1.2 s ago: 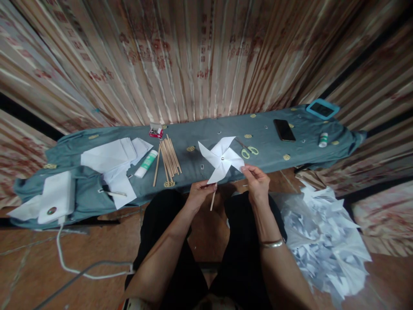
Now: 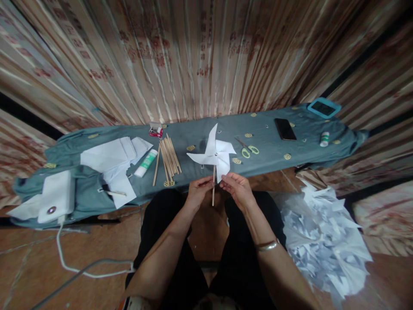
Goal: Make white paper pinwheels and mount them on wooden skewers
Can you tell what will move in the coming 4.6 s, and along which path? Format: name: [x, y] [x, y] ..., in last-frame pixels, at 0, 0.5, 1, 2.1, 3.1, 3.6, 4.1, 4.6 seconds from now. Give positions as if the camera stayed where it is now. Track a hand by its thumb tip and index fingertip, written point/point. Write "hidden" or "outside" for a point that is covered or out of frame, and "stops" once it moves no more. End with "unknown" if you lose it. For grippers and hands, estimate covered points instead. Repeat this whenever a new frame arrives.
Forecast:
white paper pinwheel on a skewer: [216, 154] [218, 155] [221, 159] [217, 156] [214, 155] [212, 150] [204, 144] [182, 147]
left hand: [218, 183]/[215, 178] [220, 183]/[217, 179] [220, 187]/[218, 183] [219, 184]/[215, 179] [220, 185]/[216, 179] [218, 183]/[216, 179] [214, 179]/[212, 175] [207, 179]/[204, 175]
right hand: [222, 176]/[224, 181] [216, 178]/[217, 184] [247, 166]/[248, 164] [231, 173]/[232, 176] [221, 177]/[224, 182] [215, 178]/[218, 183] [215, 177]/[215, 178] [205, 187]/[205, 190]

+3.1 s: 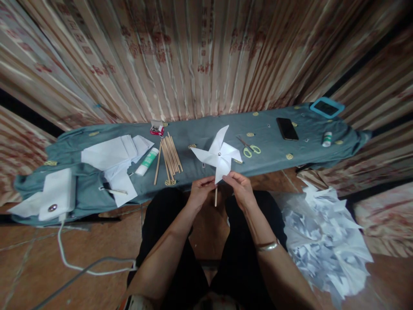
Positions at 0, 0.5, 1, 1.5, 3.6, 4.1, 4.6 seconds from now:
white paper pinwheel on a skewer: [219, 154] [218, 154] [210, 151] [198, 150] [260, 116] stops
left hand: [222, 184]/[218, 178] [220, 182]/[218, 178] [216, 179]/[213, 175] [209, 178]/[206, 174] [220, 178]/[223, 177] unknown
right hand: [223, 177]/[226, 182] [217, 177]/[220, 182] [216, 176]/[217, 177] [207, 187]/[206, 189] [256, 117]/[262, 122] [202, 146]/[204, 139] [199, 147]/[201, 140]

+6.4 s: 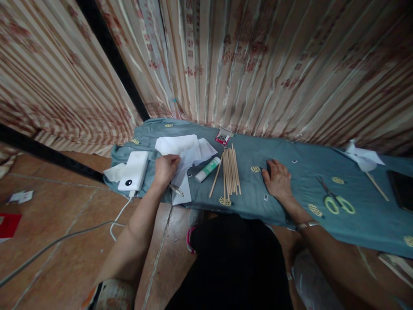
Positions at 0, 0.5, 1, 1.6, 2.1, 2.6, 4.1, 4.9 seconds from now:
white paper square: [185, 159] [186, 158] [184, 160] [213, 147] [266, 184] [259, 192] [274, 190] [275, 192]
white paper sheet: hidden hidden hidden [191, 150] [219, 173] [219, 168] [187, 158] [188, 161]
left hand: [179, 159]/[181, 159] [181, 159]/[180, 160] [179, 154]/[176, 166] [212, 161]/[214, 162] [272, 203]/[270, 206] [231, 192]/[234, 180] [182, 178]/[183, 175] [184, 180]/[182, 181]
right hand: [263, 170]/[267, 161] [263, 170]/[267, 161] [263, 170]/[267, 162] [266, 172]/[273, 158] [292, 203]/[286, 192] [275, 210]/[274, 191] [286, 215]/[277, 205] [288, 217]/[280, 206]

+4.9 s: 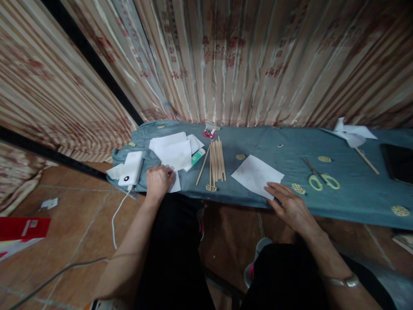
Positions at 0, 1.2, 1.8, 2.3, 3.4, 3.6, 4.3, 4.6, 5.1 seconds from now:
white paper square: [257, 176] [257, 172] [254, 169] [250, 169] [254, 172] [254, 172] [255, 172] [268, 163] [258, 174]
left hand: [173, 173]/[173, 174] [253, 186]/[255, 184] [248, 188]/[257, 178] [255, 196]/[258, 181] [252, 200]/[257, 185] [250, 200]/[255, 186] [245, 203]/[248, 188] [250, 198]/[257, 183] [256, 186]/[268, 182]
right hand: [270, 198]/[264, 189] [274, 182]/[272, 181] [262, 167]/[260, 168] [260, 165]/[259, 167] [274, 172]/[286, 162] [279, 173]/[288, 163] [272, 175]/[272, 174] [291, 171]/[291, 172] [268, 196]/[265, 192]

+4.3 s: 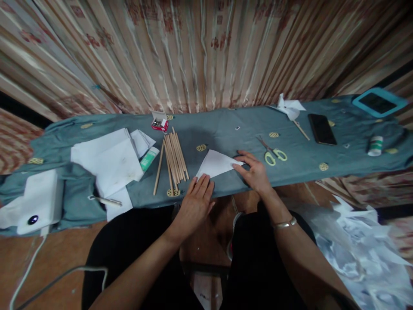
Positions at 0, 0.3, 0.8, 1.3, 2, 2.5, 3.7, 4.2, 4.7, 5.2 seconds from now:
white paper square: [217, 164] [228, 152] [219, 167] [227, 163] [225, 170] [222, 170] stops
left hand: [213, 200]/[214, 183] [217, 194]/[220, 177] [219, 181]/[230, 174] [211, 174]/[216, 172] [213, 185]/[217, 183] [206, 180]/[209, 166] [227, 195]/[228, 178] [226, 195]/[227, 178] [221, 196]/[223, 179] [196, 211]/[198, 192]
right hand: [234, 164]/[234, 162] [249, 157]/[249, 157] [232, 189]/[229, 185] [247, 179]/[238, 172] [245, 178]/[242, 180] [236, 167]/[240, 172] [233, 164]/[237, 171] [233, 164]/[236, 169] [245, 169]/[247, 163] [253, 166]/[247, 162]

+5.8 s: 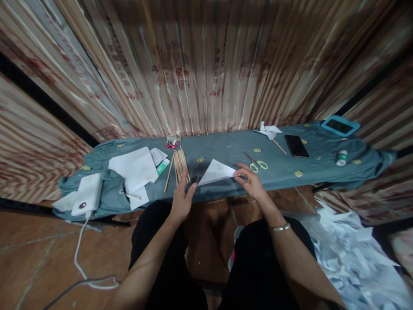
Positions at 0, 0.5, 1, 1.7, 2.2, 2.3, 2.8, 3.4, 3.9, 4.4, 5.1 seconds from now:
white paper square: [216, 172] [226, 173] [220, 167] [202, 148] [197, 146] [198, 148] [203, 150] [204, 151] [204, 151] [208, 153] [209, 155]
green-handled scissors: [256, 163] [256, 163] [253, 162] [251, 163] [228, 179] stops
left hand: [195, 183]/[188, 170] [213, 166]/[217, 176] [215, 170]/[213, 172] [199, 154]/[198, 154] [191, 151]/[190, 153] [193, 152]/[191, 153] [197, 154]/[196, 154] [198, 156]/[196, 156] [199, 157]/[196, 157] [201, 158]/[200, 158] [203, 160]/[202, 161]
right hand: [235, 177]/[234, 177] [242, 166]/[242, 167] [249, 161]/[245, 157] [248, 161]/[251, 162] [221, 178]/[217, 173] [223, 180]/[218, 176] [225, 183]/[218, 179] [223, 185]/[218, 180] [222, 182]/[218, 180] stops

